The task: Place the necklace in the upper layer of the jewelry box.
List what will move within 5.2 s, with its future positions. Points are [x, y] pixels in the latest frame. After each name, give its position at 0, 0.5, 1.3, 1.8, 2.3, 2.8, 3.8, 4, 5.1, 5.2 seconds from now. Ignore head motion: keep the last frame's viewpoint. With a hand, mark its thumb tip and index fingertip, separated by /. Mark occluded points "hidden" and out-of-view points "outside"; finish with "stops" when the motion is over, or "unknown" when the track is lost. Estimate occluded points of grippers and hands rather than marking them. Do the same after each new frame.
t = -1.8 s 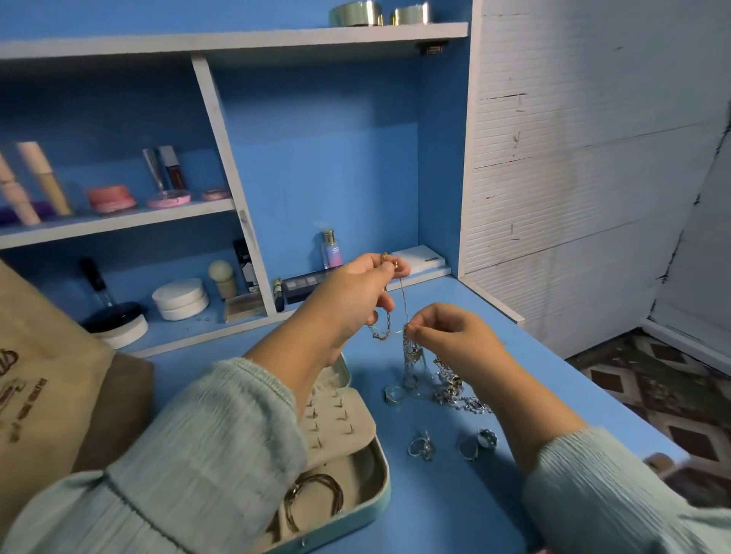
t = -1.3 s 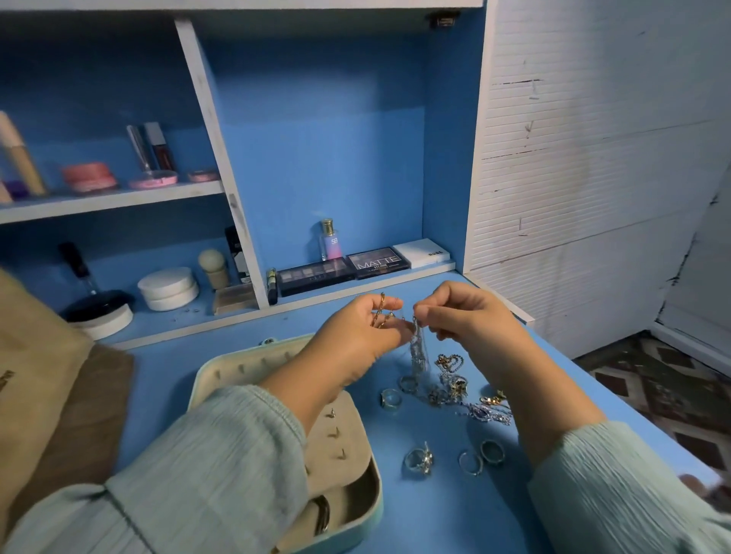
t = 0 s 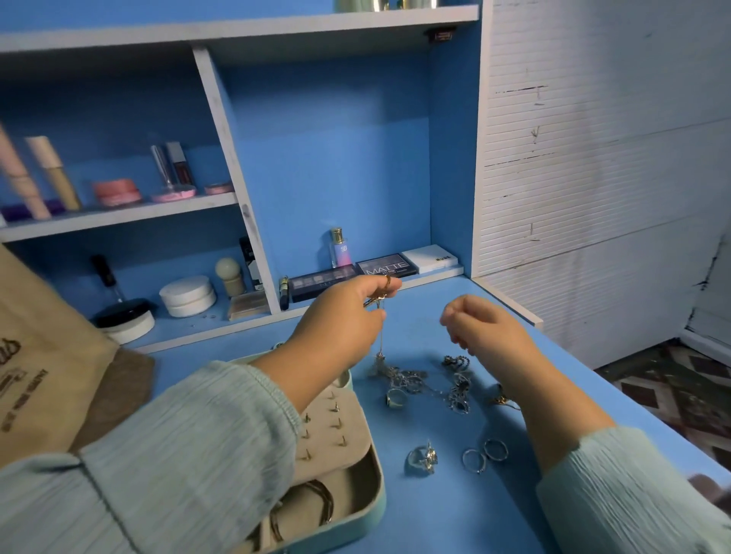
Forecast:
thin chain necklace with gold pendant: [388, 368] [392, 339] [413, 350] [422, 334] [419, 320] [419, 316] [443, 304] [458, 308] [463, 318] [465, 315]
left hand: [379, 307]/[400, 275] [386, 284]/[409, 253] [409, 333]/[406, 333] [388, 345]/[390, 340] [387, 342]/[382, 335] [388, 317]/[378, 328] [442, 327]/[432, 315] [425, 288]/[427, 298] [392, 244]/[416, 257] [399, 249]/[420, 259]
right hand: [442, 314]/[442, 328] [386, 344]/[390, 353] [416, 324]/[416, 329] [467, 280]/[462, 290] [476, 278]/[476, 282] [476, 274]/[467, 284] [402, 214]/[409, 230] [436, 193]/[437, 208] [454, 275]/[452, 293] [457, 263]/[453, 283]

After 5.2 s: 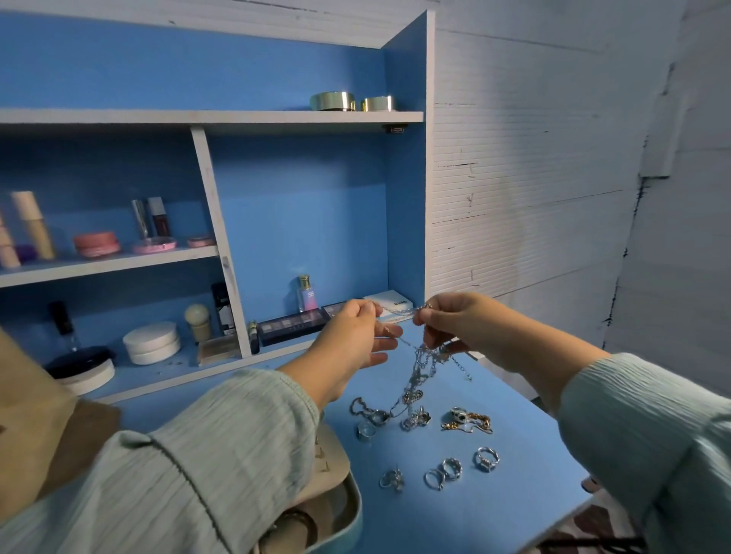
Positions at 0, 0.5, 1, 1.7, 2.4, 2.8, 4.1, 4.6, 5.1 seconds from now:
thin chain necklace with gold pendant: [423, 354] [421, 344] [414, 381] [407, 362] [417, 358] [414, 367] [426, 335] [430, 348] [430, 351]
left hand: [368, 300]/[385, 308] [411, 346]/[396, 322] [368, 326]/[380, 310] [341, 313]/[354, 289] [369, 345]/[360, 353] [378, 338]/[390, 360] [369, 314]/[384, 320] [344, 281]/[351, 282] [369, 310]/[370, 314]
right hand: [415, 312]/[412, 328] [415, 292]/[407, 306] [418, 350]/[431, 350] [455, 367]/[455, 385] [453, 330]/[454, 346] [418, 316]/[416, 323] [435, 263]/[416, 273] [468, 307]/[469, 320] [455, 326]/[455, 330]

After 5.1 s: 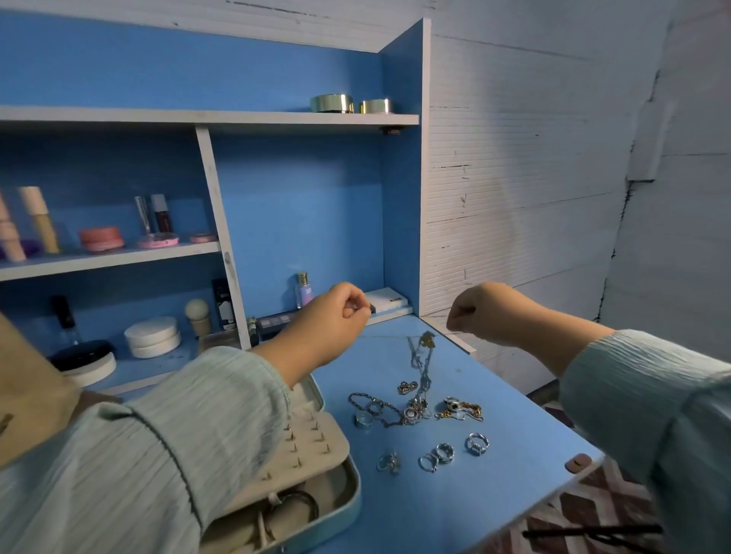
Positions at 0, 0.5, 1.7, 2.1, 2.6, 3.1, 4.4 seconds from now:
thin chain necklace with gold pendant: [425, 343] [427, 357] [417, 357] [417, 358] [413, 358] [409, 359] [416, 349]
left hand: [367, 303]/[369, 307] [375, 276]/[376, 322] [396, 296]/[398, 338] [400, 305]/[405, 333] [413, 334]/[409, 335] [408, 328]/[404, 332] [400, 332]/[381, 348]
right hand: [449, 319]/[449, 323] [404, 331]/[407, 335] [407, 334]/[402, 335] [404, 336]/[403, 340] [404, 335]/[407, 330] [395, 340]/[398, 332] [427, 334]/[427, 331]

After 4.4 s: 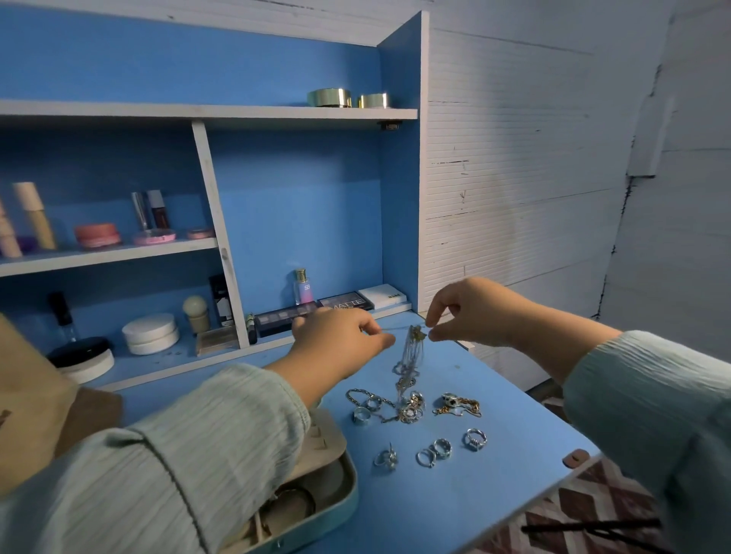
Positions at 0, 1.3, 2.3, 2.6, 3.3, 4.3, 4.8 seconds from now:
thin chain necklace with gold pendant: [413, 345] [417, 352] [428, 351] [429, 350] [405, 342] [422, 362] [438, 367]
left hand: [397, 328]/[378, 344] [418, 340]/[381, 325] [419, 348]/[389, 334] [405, 319]/[392, 320] [415, 302]/[391, 307] [402, 289]/[388, 316] [405, 273]/[400, 321]
right hand: [424, 329]/[424, 326] [414, 330]/[417, 331] [426, 331]/[429, 330] [425, 335]/[429, 332] [399, 304]/[415, 327] [425, 328]/[426, 332] [430, 326]/[447, 365]

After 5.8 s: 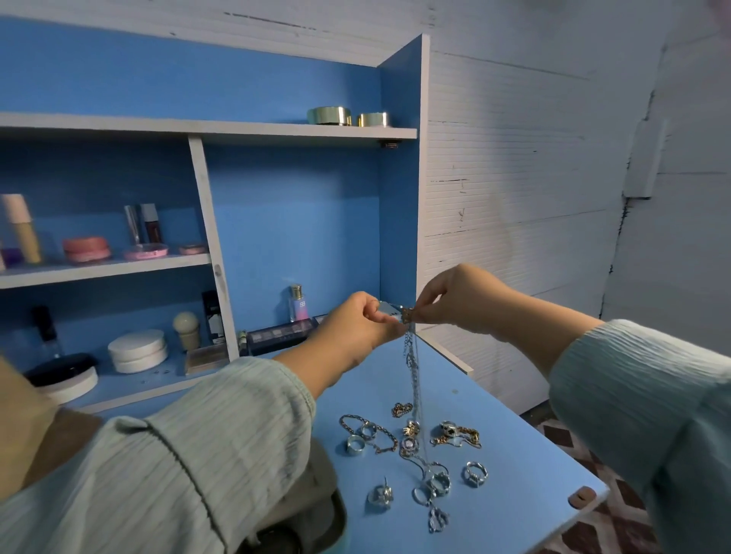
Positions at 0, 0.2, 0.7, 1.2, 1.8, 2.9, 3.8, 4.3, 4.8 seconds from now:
thin chain necklace with gold pendant: [409, 331] [399, 321] [403, 343] [396, 358] [363, 347] [385, 324] [380, 303] [396, 284] [445, 272]
tangled silver chain necklace: [417, 423] [404, 409] [409, 426] [404, 438] [391, 431] [395, 421] [390, 418] [384, 403] [366, 423]
left hand: [407, 321]/[373, 314] [405, 304]/[363, 297] [402, 326]/[375, 324] [378, 336]/[380, 343] [345, 321]/[363, 312] [375, 341]/[383, 322] [380, 323]/[383, 328] [371, 328]/[371, 344] [348, 346]/[348, 356]
right hand: [403, 314]/[410, 314] [394, 304]/[402, 305] [404, 323]/[406, 324] [403, 341]/[403, 348] [388, 360]/[379, 353] [375, 297]/[378, 305] [369, 289]/[381, 300] [395, 259]/[398, 279] [439, 259]/[432, 270]

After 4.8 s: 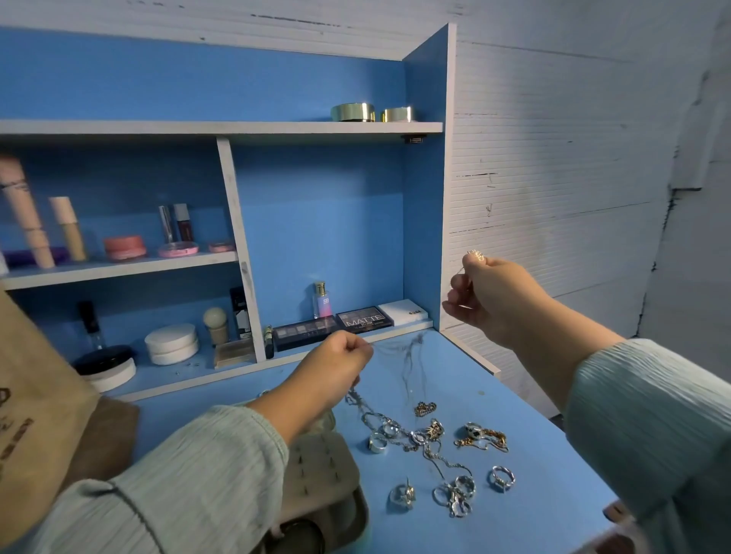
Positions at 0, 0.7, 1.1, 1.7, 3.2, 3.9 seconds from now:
thin chain necklace with gold pendant: [471, 268] [489, 333] [448, 343] [435, 423] outside outside
tangled silver chain necklace: [388, 420] [365, 430] [377, 431] stops
left hand: [370, 343]/[370, 353] [362, 364]/[368, 379] [438, 314]/[446, 323] [227, 351]/[251, 339] [405, 543]/[450, 543] outside
right hand: [464, 255]/[457, 266] [457, 250]/[456, 264] [405, 256]/[412, 274] [468, 363]/[474, 381] [423, 496]/[414, 514] [446, 496]/[434, 520]

